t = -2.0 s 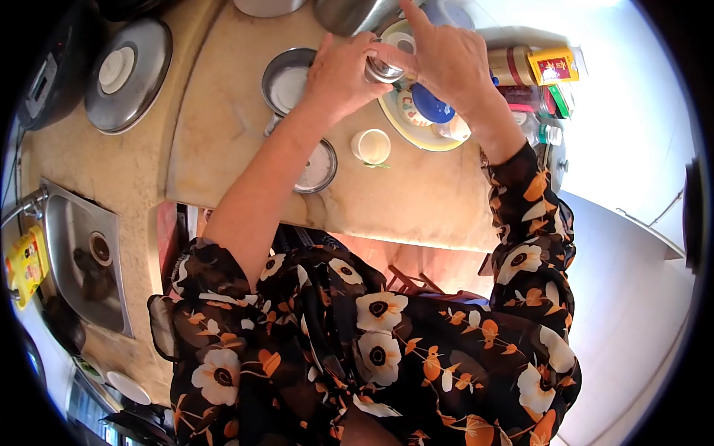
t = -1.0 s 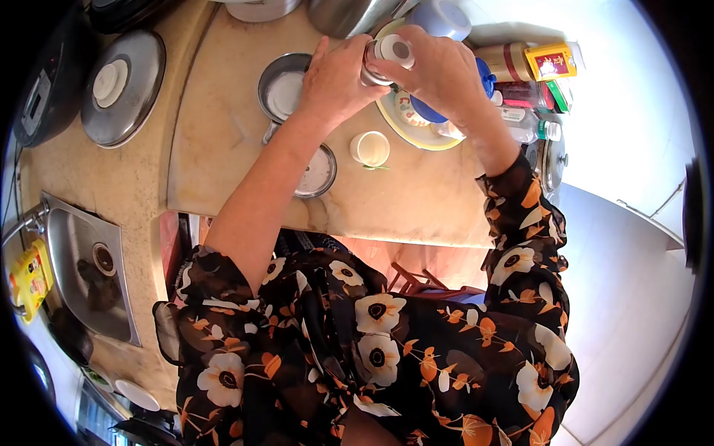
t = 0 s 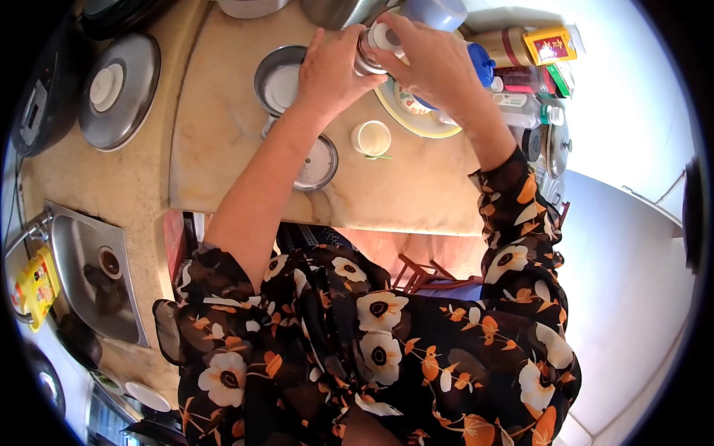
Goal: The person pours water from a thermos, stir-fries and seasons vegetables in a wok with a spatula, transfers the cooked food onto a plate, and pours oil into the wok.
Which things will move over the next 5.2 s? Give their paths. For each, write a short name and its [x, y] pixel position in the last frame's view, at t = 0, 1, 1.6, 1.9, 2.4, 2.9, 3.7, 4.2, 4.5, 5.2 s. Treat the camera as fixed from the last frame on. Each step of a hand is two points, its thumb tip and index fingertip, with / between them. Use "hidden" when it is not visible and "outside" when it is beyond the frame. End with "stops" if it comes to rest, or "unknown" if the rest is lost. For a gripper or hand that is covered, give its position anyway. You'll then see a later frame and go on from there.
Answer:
cream thermos cup with green strap: [371, 137] [379, 143] [225, 213] [161, 241] [190, 223] [336, 188] [340, 174] [340, 174] [340, 174] hidden
white plate: [147, 397] [147, 397] [147, 397] [147, 397] [147, 397] [147, 397] [147, 397] [145, 404] [128, 417] outside
left hand: [380, 76]/[369, 31] [331, 192]/[327, 162] [243, 236]/[206, 192] [187, 253]/[143, 221] [216, 235]/[181, 202] [219, 302]/[205, 275] [177, 411]/[175, 402] [163, 413]/[159, 412] [148, 424]/[144, 429] outside/[218, 440]
right hand: [372, 56]/[381, 26] [365, 158]/[395, 131] [308, 163]/[301, 146] [273, 134]/[269, 129] [251, 190]/[259, 161] [332, 194]/[362, 167] [267, 246]/[268, 233] [191, 378]/[189, 372] [173, 387]/[170, 382] outside

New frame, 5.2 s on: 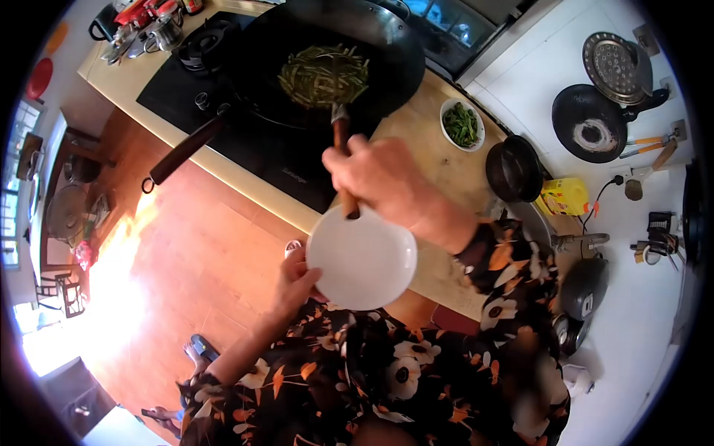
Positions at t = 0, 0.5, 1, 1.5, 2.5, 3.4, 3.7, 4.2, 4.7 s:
white plate: [361, 258] [199, 145] [220, 149] [380, 215] [315, 159] stops
metal spatula with wooden handle: [340, 136] [450, 42] [400, 60] [339, 120] [365, 119] stops
seasoning jar with red and yellow label: hidden hidden hidden hidden [118, 27] [165, 9] [170, 7] [99, 67] [103, 88]
red jar lid: hidden hidden hidden hidden [117, 23] [165, 2] outside [113, 61] [142, 71]
green beans: [324, 76] [324, 76] [313, 57] [314, 64] [297, 56] stops
left hand: [322, 271]/[320, 253] [141, 183]/[152, 163] [155, 181]/[163, 159] [365, 217]/[365, 207] [106, 127]/[109, 122] [119, 82]/[120, 75] [121, 84]/[122, 75] [89, 67]/[106, 64] [98, 79]/[108, 81]
right hand: [342, 179]/[348, 173] outside/[481, 5] [410, 51]/[406, 47] [355, 173]/[340, 159] [181, 223]/[187, 223] [152, 11]/outside [159, 7]/outside [102, 58]/[113, 57] [134, 58]/[139, 61]

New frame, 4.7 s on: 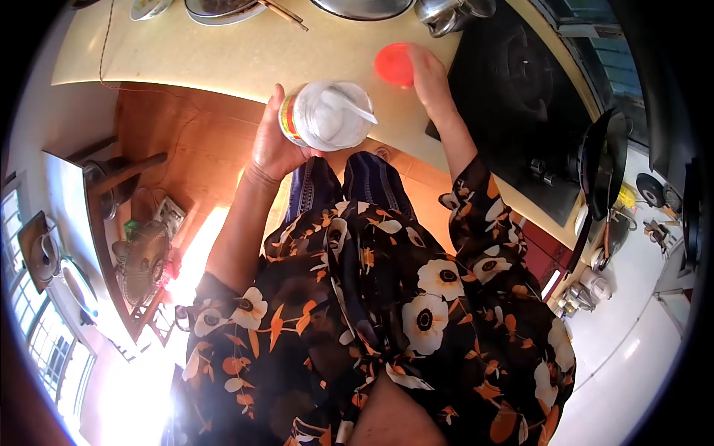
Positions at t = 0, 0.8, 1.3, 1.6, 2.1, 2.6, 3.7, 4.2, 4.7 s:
seasoning jar with red and yellow label: [326, 115] [375, 128] [448, 135] [545, 165] [567, 177] [572, 168] [562, 194] [578, 184] [560, 167]
red jar lid: [395, 65] [426, 67] stops
white plastic spoon: [348, 106] [431, 134] [524, 174] [595, 217] [640, 196] [625, 197] [597, 230] [606, 225] [634, 204]
left hand: [273, 86]/[324, 90] [343, 73]/[379, 94] [443, 79]/[458, 105] [553, 128]/[558, 149] [572, 155]/[577, 172] [579, 151]/[578, 160] [582, 170]/[576, 177] [586, 166]/[585, 177] [564, 151]/[566, 160]
right hand: [410, 49]/[401, 48] [443, 155]/[446, 150] [551, 193]/[548, 188] [609, 238]/[608, 237] [642, 210]/[639, 208] [624, 206]/[625, 208] [599, 237]/[599, 235] [613, 240]/[611, 237] [629, 214]/[630, 216]

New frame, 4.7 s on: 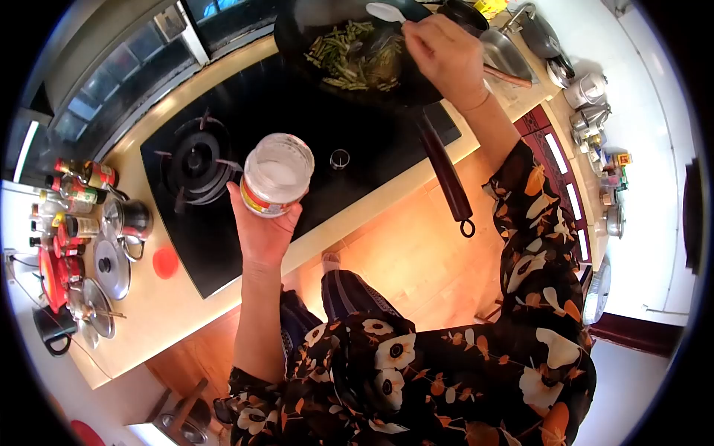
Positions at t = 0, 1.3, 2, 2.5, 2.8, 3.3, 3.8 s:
metal spatula with wooden handle: [480, 67] [480, 67] [480, 67] [474, 40] [480, 18] [481, 48] [464, 7]
seasoning jar with red and yellow label: [276, 175] [83, 223] [96, 214] stops
red jar lid: [165, 262] [165, 262] [160, 269] [154, 274] stops
green beans: [354, 58] [354, 58] [354, 58] [354, 58] [368, 67] [364, 67] [355, 61]
left hand: [232, 183]/[267, 162] [178, 327]/[143, 315] [173, 268]/[147, 262] [327, 242]/[289, 218] [335, 246]/[293, 218] [341, 249]/[292, 218] [344, 251]/[290, 219]
right hand: [414, 30]/[416, 29] [81, 235]/[80, 202] [372, 274]/[378, 277] [507, 58]/[504, 42] [505, 10]/[504, 8] [513, 36]/[496, 40] outside

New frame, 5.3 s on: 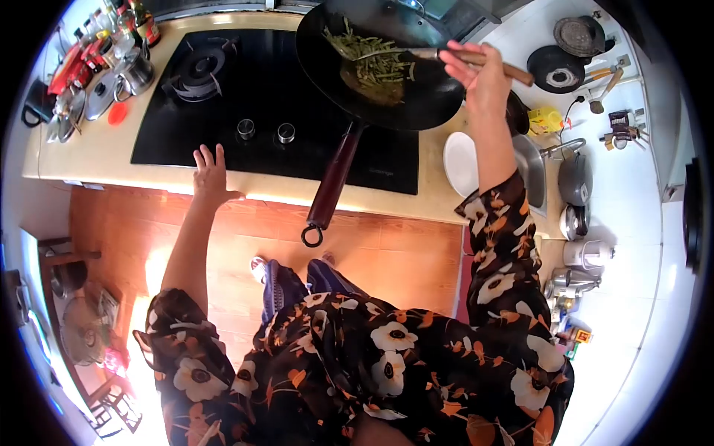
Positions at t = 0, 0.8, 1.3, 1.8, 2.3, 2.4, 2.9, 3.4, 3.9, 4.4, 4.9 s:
metal spatula with wooden handle: [430, 54] [468, 62] [415, 32] [424, 121] [436, 101] [421, 92] [430, 127] [487, 69] [430, 77] [461, 88] [440, 23]
green beans: [371, 62] [374, 71] [367, 67] [368, 72] [370, 73] [368, 72] [371, 75] [372, 75] [371, 82] [364, 62] [360, 56]
right hand: [486, 47]/[466, 50] [511, 28]/[494, 37] [435, 48]/[427, 46] [451, 159]/[441, 155] [459, 150]/[449, 137] [443, 138]/[432, 127] [449, 177]/[445, 168] [523, 57]/[514, 56] [474, 111]/[461, 107] [489, 119]/[483, 108] [481, 26]/[469, 17]

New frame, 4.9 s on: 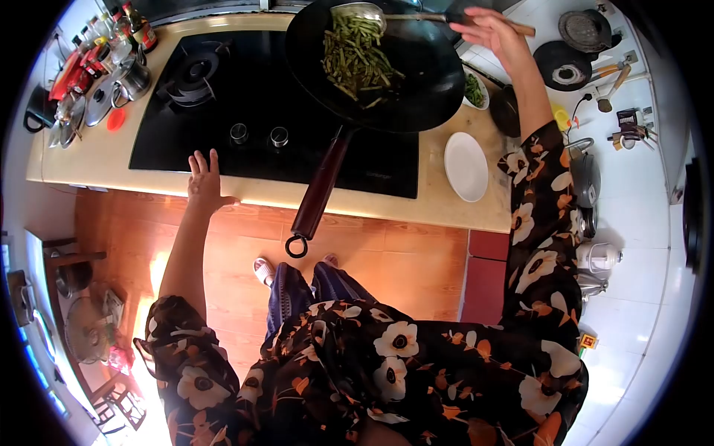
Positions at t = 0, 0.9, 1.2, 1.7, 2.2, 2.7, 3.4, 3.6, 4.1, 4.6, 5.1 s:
metal spatula with wooden handle: [437, 18] [490, 66] [477, 61] [461, 41] [436, 83] [435, 101] [426, 111] [404, 111] [434, 121] [455, 71] [446, 36]
green beans: [356, 56] [367, 75] [371, 70] [363, 63] [366, 80] [371, 72] [365, 75] [362, 74] [364, 76] [368, 74] [363, 66]
right hand: [481, 20]/[467, 10] [543, 63]/[528, 56] [516, 28]/[500, 40] [503, 44]/[492, 41] [495, 120]/[473, 111] [465, 148]/[456, 136] [447, 162]/[438, 144] [423, 159]/[417, 146] [474, 136]/[469, 134] [498, 53]/[485, 55] [502, 6]/[481, 13]

